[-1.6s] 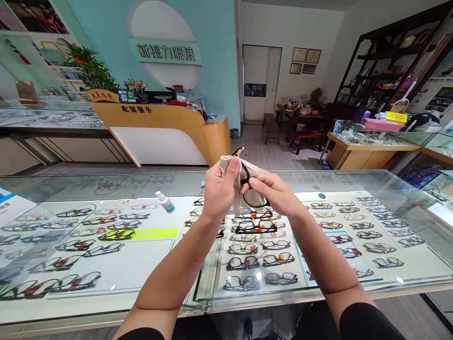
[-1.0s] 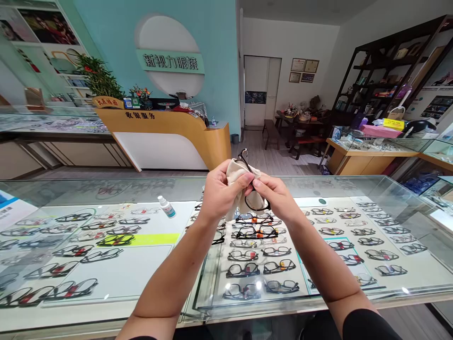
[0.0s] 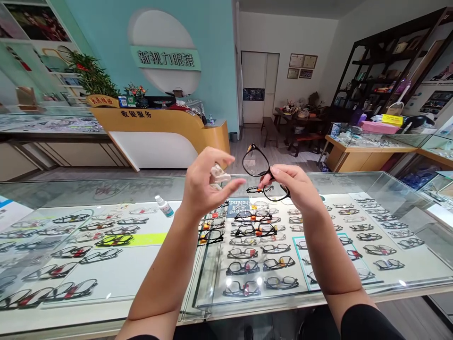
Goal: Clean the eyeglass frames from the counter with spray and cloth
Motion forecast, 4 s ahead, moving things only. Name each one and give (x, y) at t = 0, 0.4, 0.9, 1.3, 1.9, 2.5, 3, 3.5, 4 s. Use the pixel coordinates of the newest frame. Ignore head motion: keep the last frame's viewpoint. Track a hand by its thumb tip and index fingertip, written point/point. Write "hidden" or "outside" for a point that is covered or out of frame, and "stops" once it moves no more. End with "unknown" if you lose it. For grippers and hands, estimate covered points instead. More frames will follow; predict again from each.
round black eyeglasses with yellow tag: (265, 175) (263, 186) (247, 160) (251, 158) (248, 157) stops
beige cleaning cloth: (219, 177) (226, 186) (202, 179) (205, 181) (204, 180) (204, 182) (202, 179) (200, 177) (199, 176)
left hand: (246, 181)/(231, 168) (259, 200)/(247, 161) (241, 175)/(211, 146) (242, 173)/(212, 145) (242, 171)/(214, 152) (243, 173)/(213, 153) (236, 169)/(212, 148) (233, 167)/(213, 147) (232, 166)/(211, 150)
right hand: (269, 168)/(262, 186) (265, 179)/(261, 198) (262, 184)/(278, 151) (270, 175)/(288, 150) (270, 172)/(281, 146) (270, 174)/(277, 149) (275, 175)/(285, 148) (276, 176)/(288, 146) (276, 174)/(284, 147)

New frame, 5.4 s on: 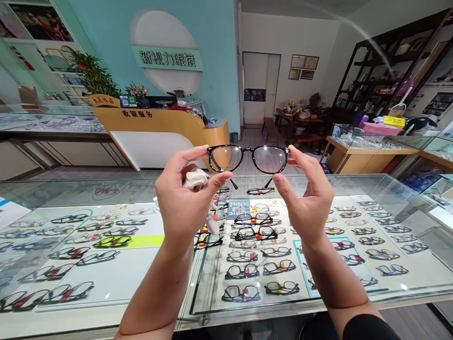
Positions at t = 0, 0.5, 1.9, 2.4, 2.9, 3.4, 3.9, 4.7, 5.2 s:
round black eyeglasses with yellow tag: (248, 158) (245, 157) (250, 154) (250, 156) (247, 157) (249, 159) (258, 163) stops
beige cleaning cloth: (197, 179) (196, 180) (206, 179) (211, 179) (209, 180) (210, 183) (218, 183) stops
left hand: (234, 172)/(210, 150) (236, 170)/(207, 151) (243, 174)/(208, 142) (247, 175)/(211, 145) (248, 177)/(204, 142) (250, 182)/(205, 148) (256, 184)/(218, 146) (257, 185)/(220, 147) (254, 183)/(222, 144)
right hand: (276, 176)/(288, 147) (275, 174)/(282, 147) (278, 175)/(296, 143) (277, 177)/(292, 146) (279, 174)/(288, 144) (286, 170)/(290, 145) (302, 164)/(290, 154) stops

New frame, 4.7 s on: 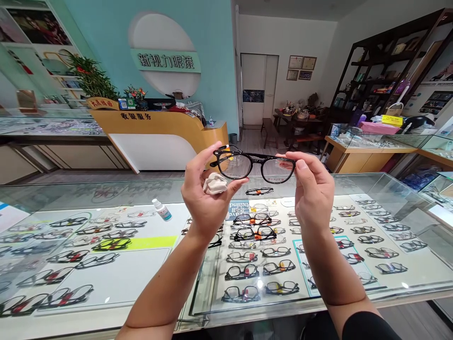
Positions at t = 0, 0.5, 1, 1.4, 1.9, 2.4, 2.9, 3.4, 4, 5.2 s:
round black eyeglasses with yellow tag: (256, 165) (254, 165) (253, 165) (252, 166) (251, 168) (253, 175) (252, 184) (254, 183) (251, 170) (250, 194)
beige cleaning cloth: (215, 184) (215, 184) (214, 184) (214, 185) (215, 187) (216, 189) (220, 195) (224, 198) (232, 196) (247, 192)
left hand: (254, 185)/(216, 148) (251, 183)/(218, 145) (252, 184)/(218, 146) (250, 187)/(218, 148) (248, 192)/(213, 153) (248, 194)/(227, 149) (251, 198)/(243, 154) (250, 190)/(241, 158) (262, 180)/(255, 183) (248, 193)/(250, 194)
right hand: (297, 161)/(286, 156) (296, 161)/(286, 157) (295, 161)/(286, 157) (294, 161)/(285, 158) (294, 162)/(283, 160) (283, 169)/(278, 168) (261, 189)/(257, 193) (260, 183)/(257, 189) (256, 182)/(252, 181) unknown

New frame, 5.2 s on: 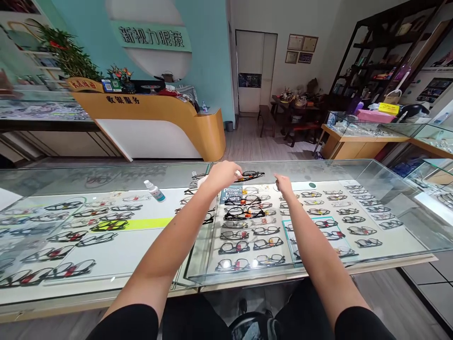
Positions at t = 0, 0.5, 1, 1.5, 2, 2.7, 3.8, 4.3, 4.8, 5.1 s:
beige cleaning cloth: (237, 175) (241, 178) (236, 174) (231, 169) (240, 170) (201, 169) (204, 175) (207, 176) stops
black eyeglasses with red tag: (251, 176) (251, 176) (251, 176) (253, 174) (251, 155) (223, 143) (226, 146) (228, 147) stops
left hand: (238, 176)/(240, 178) (242, 182)/(242, 181) (248, 178)/(246, 176) (256, 174)/(253, 169) (252, 157)/(247, 159) (222, 143)/(215, 150) (225, 148)/(223, 154) (227, 149)/(224, 155) stops

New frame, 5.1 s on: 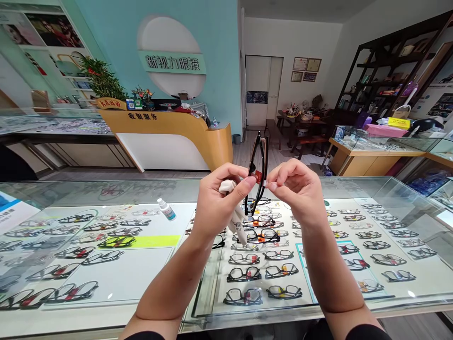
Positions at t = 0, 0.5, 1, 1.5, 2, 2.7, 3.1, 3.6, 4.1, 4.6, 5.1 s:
beige cleaning cloth: (234, 207) (233, 207) (233, 208) (232, 208) (233, 209) (233, 207) (233, 207) (230, 200) (226, 199) (222, 201) (227, 197)
black eyeglasses with red tag: (257, 174) (257, 174) (258, 174) (258, 174) (260, 175) (257, 173) (258, 173) (256, 170) (252, 166) (251, 174) (252, 168)
left hand: (258, 177)/(251, 181) (258, 179)/(250, 183) (258, 179)/(250, 183) (258, 179)/(250, 183) (260, 180)/(253, 184) (257, 176)/(250, 183) (258, 176)/(252, 182) (257, 173)/(250, 178) (251, 168)/(245, 174) (252, 178)/(243, 185) (252, 171)/(245, 178)
right hand: (266, 185)/(280, 187) (267, 188)/(281, 190) (268, 188)/(283, 190) (271, 186)/(285, 187) (266, 190)/(282, 189) (264, 187)/(280, 189) (260, 192)/(275, 192) (271, 184)/(279, 182) (266, 177)/(261, 160) (296, 162)/(286, 154) (293, 174)/(284, 155)

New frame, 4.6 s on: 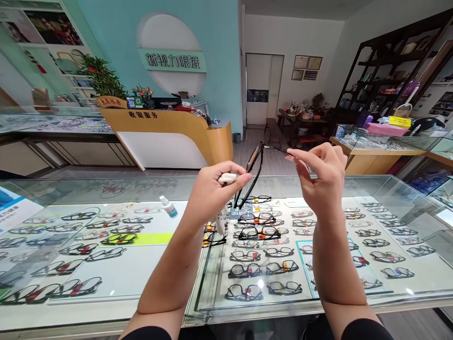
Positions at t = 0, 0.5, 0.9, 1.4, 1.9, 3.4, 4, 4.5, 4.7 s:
beige cleaning cloth: (224, 196) (229, 192) (233, 196) (232, 193) (229, 189) (234, 203) (219, 211) stops
black eyeglasses with red tag: (252, 171) (253, 165) (255, 167) (253, 163) (243, 157) (282, 159) (282, 160) (274, 165) (274, 170)
left hand: (253, 174)/(244, 182) (253, 167)/(246, 175) (261, 172)/(252, 176) (251, 165)/(247, 171) (239, 158)/(238, 164) (241, 182)/(246, 166) (216, 182)/(216, 175) (177, 199)/(142, 193) (179, 208)/(169, 202)
right hand: (297, 159)/(287, 151) (294, 170)/(285, 152) (272, 179)/(255, 170) (271, 177)/(259, 165) (273, 176)/(263, 164) (264, 179)/(262, 163) (265, 180)/(262, 170) (266, 184)/(257, 179) (268, 189)/(255, 185)

